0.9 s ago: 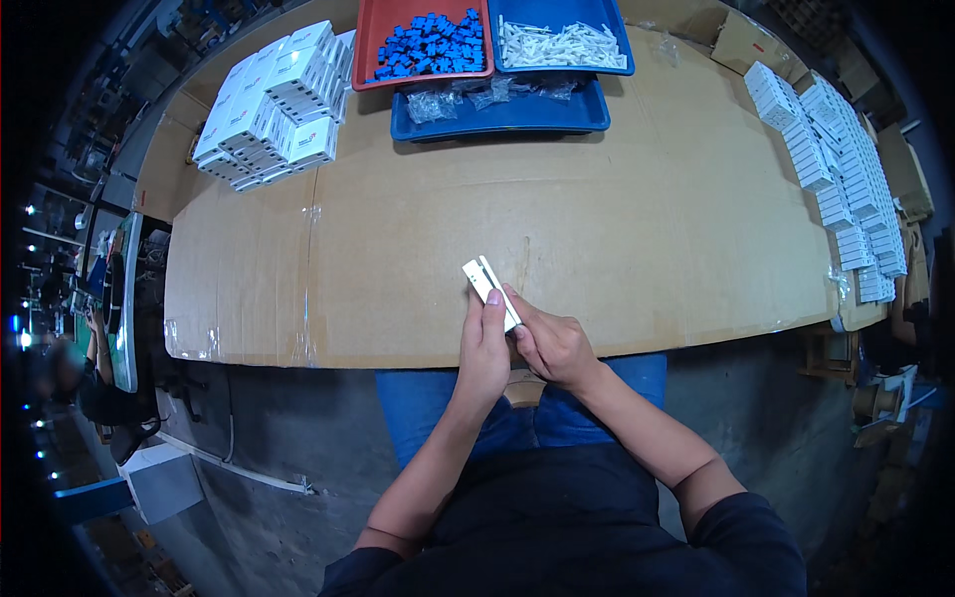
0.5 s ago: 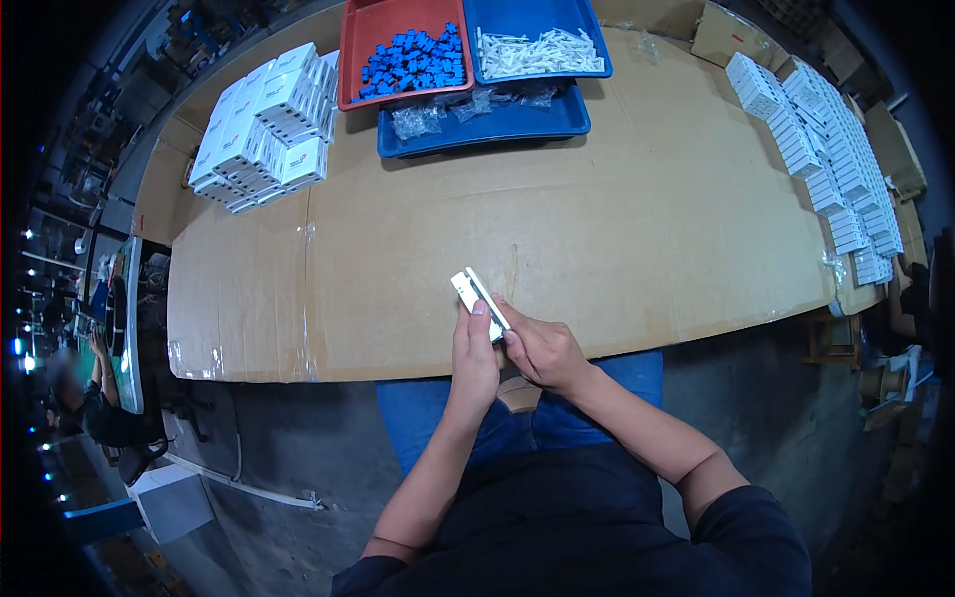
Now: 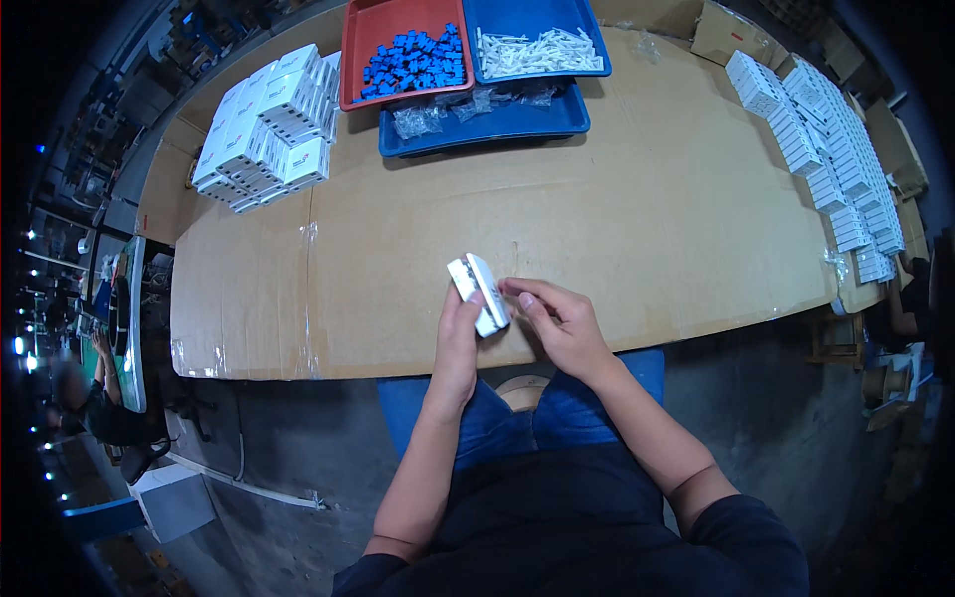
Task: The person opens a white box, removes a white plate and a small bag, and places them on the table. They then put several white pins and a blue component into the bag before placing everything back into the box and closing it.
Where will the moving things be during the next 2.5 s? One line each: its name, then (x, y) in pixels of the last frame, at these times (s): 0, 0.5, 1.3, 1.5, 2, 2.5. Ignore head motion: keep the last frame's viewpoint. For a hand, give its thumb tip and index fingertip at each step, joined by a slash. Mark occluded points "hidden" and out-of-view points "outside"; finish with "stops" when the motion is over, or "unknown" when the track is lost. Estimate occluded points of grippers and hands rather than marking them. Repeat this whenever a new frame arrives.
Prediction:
small white cardboard box: (479, 294) (478, 303) (464, 304) (479, 306) (470, 328) (474, 304)
left hand: (482, 294)/(482, 273) (458, 311)/(456, 257) (449, 332)/(440, 262) (489, 341)/(444, 261) (454, 349)/(457, 284) (443, 320)/(466, 271)
right hand: (525, 296)/(509, 282) (489, 325)/(490, 283) (487, 337)/(482, 286) (484, 321)/(484, 282) (479, 340)/(478, 292) (489, 348)/(498, 275)

